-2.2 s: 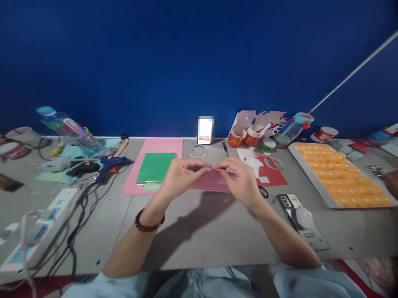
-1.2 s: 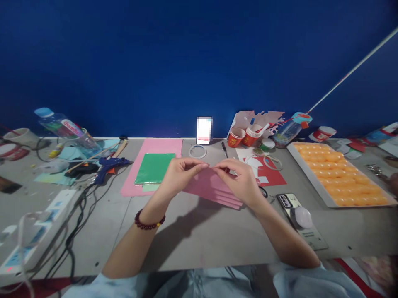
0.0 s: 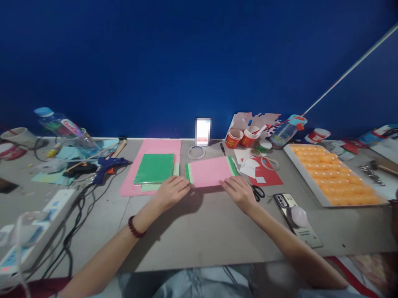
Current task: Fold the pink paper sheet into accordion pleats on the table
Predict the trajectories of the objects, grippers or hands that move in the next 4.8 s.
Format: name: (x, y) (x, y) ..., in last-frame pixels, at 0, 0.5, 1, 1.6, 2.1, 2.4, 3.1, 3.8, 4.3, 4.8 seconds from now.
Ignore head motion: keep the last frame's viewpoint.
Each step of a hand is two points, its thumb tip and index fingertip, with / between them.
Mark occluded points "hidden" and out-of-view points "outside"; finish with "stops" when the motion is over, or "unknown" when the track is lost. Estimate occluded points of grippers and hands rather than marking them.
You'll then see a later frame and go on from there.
left hand: (187, 187)/(191, 190) (213, 211)/(214, 196) (215, 212)/(215, 196) (216, 214)/(215, 197) (214, 213)/(215, 196) (214, 213)/(214, 196) (213, 214)/(213, 197) (212, 212)/(214, 192) (212, 212)/(212, 192) (211, 212)/(211, 193)
right hand: (227, 185)/(218, 183) (226, 193)/(218, 188) (226, 201)/(220, 189) stops

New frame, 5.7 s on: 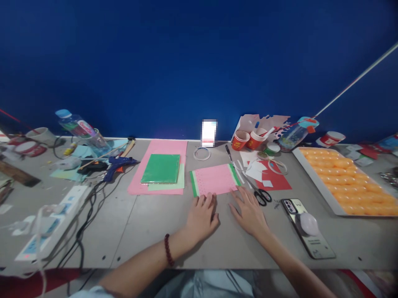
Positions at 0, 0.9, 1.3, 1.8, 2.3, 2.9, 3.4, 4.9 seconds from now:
left hand: (216, 214)/(216, 195) (217, 215)/(214, 198) (216, 214)/(216, 197) (217, 215)/(215, 198) (200, 201)/(207, 199) (201, 198)/(204, 200) (198, 188)/(205, 189) (194, 197)/(199, 197)
right hand: (232, 204)/(231, 190) (232, 203)/(233, 189) (232, 203)/(232, 189) (233, 202)/(233, 190) (241, 195)/(234, 190) (237, 191)/(234, 191) (238, 188)/(235, 188) (240, 192)/(233, 190)

